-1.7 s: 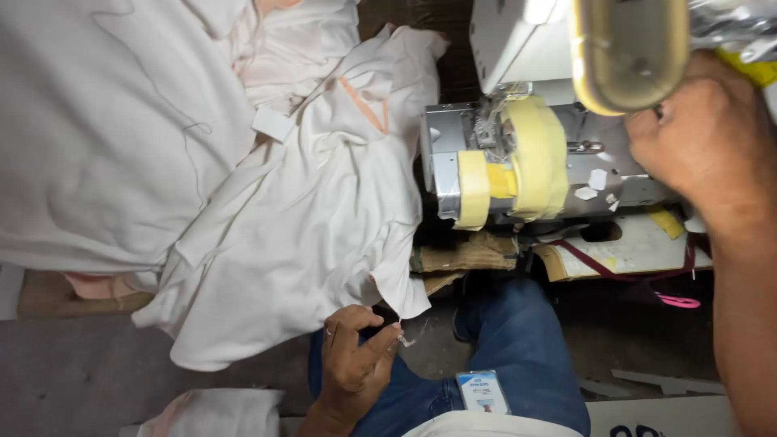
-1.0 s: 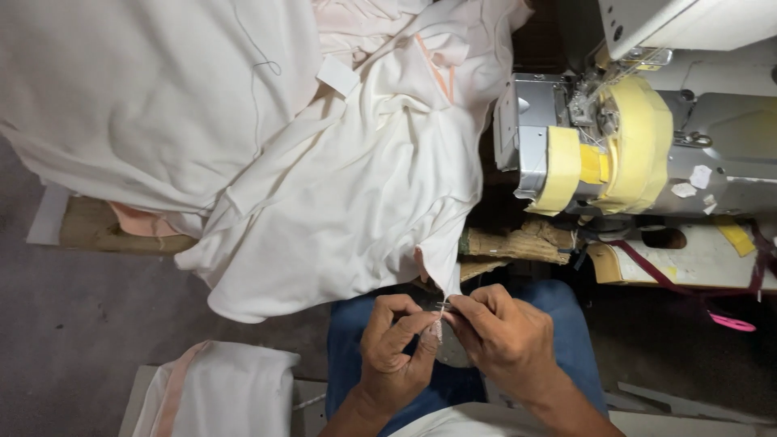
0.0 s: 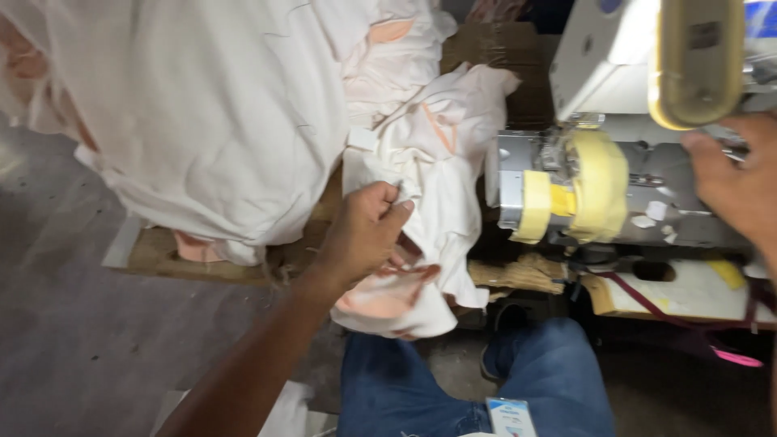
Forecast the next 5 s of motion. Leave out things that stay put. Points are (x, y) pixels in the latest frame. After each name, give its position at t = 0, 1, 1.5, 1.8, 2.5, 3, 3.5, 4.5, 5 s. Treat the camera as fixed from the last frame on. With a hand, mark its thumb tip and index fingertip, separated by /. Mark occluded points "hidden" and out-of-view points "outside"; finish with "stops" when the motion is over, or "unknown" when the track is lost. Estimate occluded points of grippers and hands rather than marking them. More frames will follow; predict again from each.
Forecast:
white shirt with peach trim: (419, 200) (423, 189) (424, 197) (421, 188) (425, 193) (424, 197) (424, 199) (452, 172) (470, 206)
black thread snips: (732, 151) (507, 299) (550, 296) (716, 152) (734, 141) stops
left hand: (410, 203)/(403, 211) (463, 296)/(458, 298) (474, 362)/(465, 369) (445, 277)/(450, 257) (443, 291)/(446, 298) (442, 284)/(444, 264) (440, 275)/(441, 262) (493, 184)/(492, 191) (519, 135)/(498, 139)
right hand: (693, 134)/(702, 122) (488, 301)/(506, 291) (525, 283)/(541, 275) (687, 150)/(720, 134) (475, 295)/(471, 285) (504, 277)/(494, 289) (499, 277)/(490, 286) (535, 278)/(527, 271) (561, 230)/(545, 234)

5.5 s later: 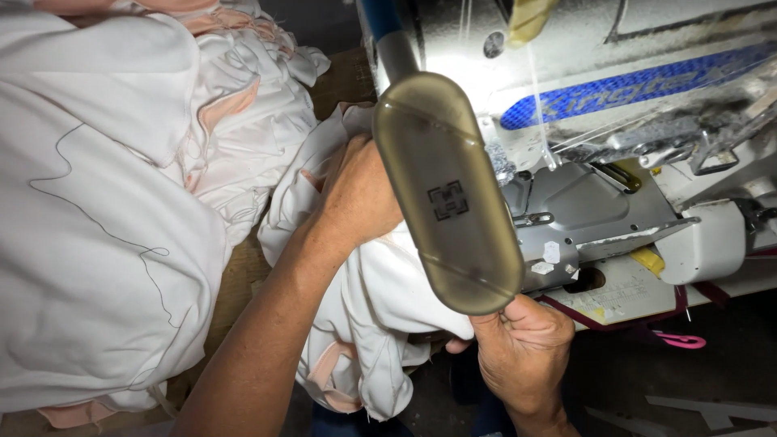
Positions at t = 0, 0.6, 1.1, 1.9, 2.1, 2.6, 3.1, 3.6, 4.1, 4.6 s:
white shirt with peach trim: (364, 279) (377, 284) (351, 310) (322, 321) (327, 315) (340, 285) (362, 276) (366, 262) (375, 268) (349, 276)
left hand: (408, 173)/(395, 184) (361, 254)/(391, 215) (346, 275)/(351, 268) (383, 427)/(392, 424) (409, 431)/(431, 400) (416, 398)/(394, 390) (364, 359)/(363, 380) (397, 367)/(401, 381) (397, 344)/(383, 317) (269, 282)/(252, 298)
right hand: (468, 292)/(460, 308) (469, 306)/(468, 340) (464, 265)/(449, 236) (430, 427)/(440, 424) outside (440, 391)/(423, 311) (450, 377)/(437, 371) (443, 342)/(438, 338) (456, 367)/(473, 302) (440, 337)/(445, 286)

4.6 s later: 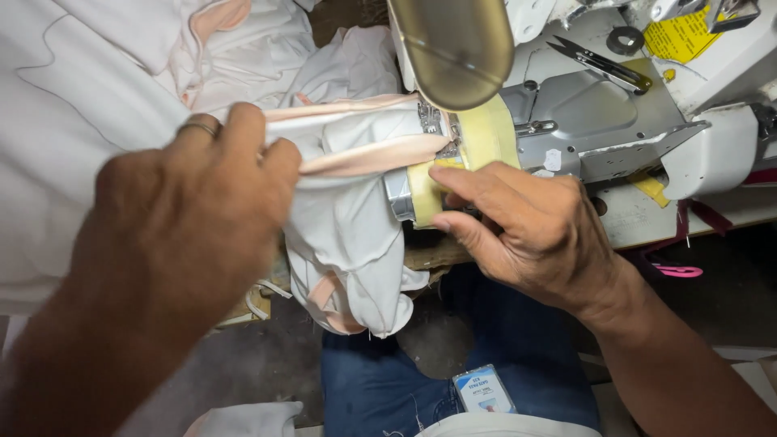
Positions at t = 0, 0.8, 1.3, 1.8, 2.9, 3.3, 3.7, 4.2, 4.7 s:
white shirt with peach trim: (346, 182) (358, 167) (348, 177) (351, 187) (347, 161) (350, 197) (364, 183) (352, 227) (356, 223)
left hand: (266, 175)/(250, 192) (379, 245)/(341, 251) (365, 251)/(353, 274) (406, 329)/(415, 314) (413, 259)/(404, 262) (436, 274)/(411, 312) (456, 271)/(430, 266) (467, 269)/(456, 285) (464, 269)/(459, 256)
right hand: (432, 222)/(438, 173) (449, 269)/(452, 260) (441, 265)/(437, 253) (438, 302)/(412, 272) (444, 240)/(439, 227) (454, 256)/(455, 219) (471, 271)/(453, 244) (468, 267)/(451, 235) (474, 237)/(459, 215)

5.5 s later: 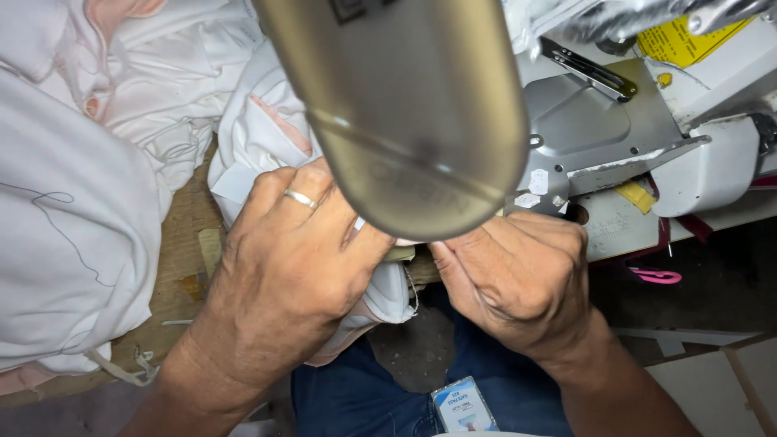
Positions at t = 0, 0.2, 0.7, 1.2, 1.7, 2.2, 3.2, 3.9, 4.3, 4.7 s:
white shirt with peach trim: (279, 140) (296, 138) (293, 131) (296, 120) (301, 101) (285, 225) (276, 240) (263, 254) (272, 251) (275, 253)
left hand: (373, 213)/(384, 215) (377, 204)/(383, 200) (375, 189)/(379, 181) (367, 199)/(380, 164) (337, 169)/(368, 146) (133, 223)/(161, 199) (249, 166)/(227, 125) (418, 379)/(392, 354) (363, 343)/(366, 330) (452, 363)/(467, 312)
right hand: (439, 228)/(450, 254) (441, 224)/(439, 231) (432, 216)/(432, 188) (430, 215)/(436, 205) (441, 294)/(447, 252) (428, 334)/(427, 301) (372, 298)/(357, 293) (420, 329)/(413, 320) (440, 321)/(441, 320) (443, 288)/(438, 292)

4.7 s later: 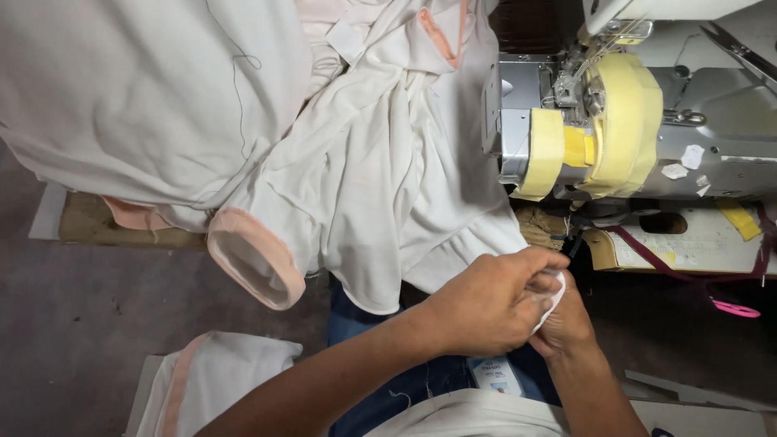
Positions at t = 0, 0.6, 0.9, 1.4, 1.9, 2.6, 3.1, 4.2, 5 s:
white shirt with peach trim: (382, 176) (395, 183) (395, 187) (399, 186) (382, 179) (394, 173) (388, 176) (394, 161) (387, 160)
left hand: (547, 299)/(566, 263) (477, 332)/(472, 315) (476, 326)/(469, 324) (448, 322)/(447, 322) (347, 222)/(352, 214) (462, 291)/(460, 291) (462, 255)/(475, 254) (461, 247)/(462, 249) (476, 251)/(475, 241)
right hand: (519, 255)/(510, 259) (524, 260)/(511, 254) (525, 265)/(510, 255) (527, 266)/(511, 249) (528, 267)/(521, 265) (513, 291)/(507, 294) (538, 261)/(529, 275) (503, 261)/(495, 252) (496, 251)/(498, 253)

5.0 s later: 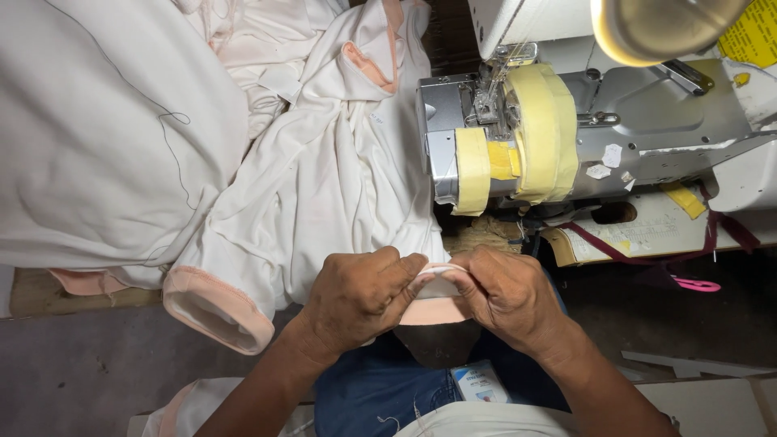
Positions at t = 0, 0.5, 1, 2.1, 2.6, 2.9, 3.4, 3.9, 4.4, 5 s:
white shirt with peach trim: (328, 194) (332, 188) (324, 194) (379, 213) (379, 190) (382, 191) (353, 205) (363, 244) (339, 175) (355, 216)
left hand: (426, 274)/(425, 262) (417, 267)/(416, 273) (417, 267)/(417, 274) (437, 94)/(426, 102) (457, 60)/(445, 70) (470, 53)/(462, 58) (437, 47)/(456, 35) (385, 139)/(398, 148) (386, 228)/(371, 242) (248, 193)/(248, 204)
right hand: (447, 270)/(450, 271) (438, 273)/(440, 265) (442, 272)/(450, 274) (501, 211)/(491, 221) (505, 196)/(514, 242) (512, 179)/(499, 215) (524, 198)/(506, 228) (544, 149)/(532, 129) (465, 215)/(463, 205) (476, 344)/(500, 344)

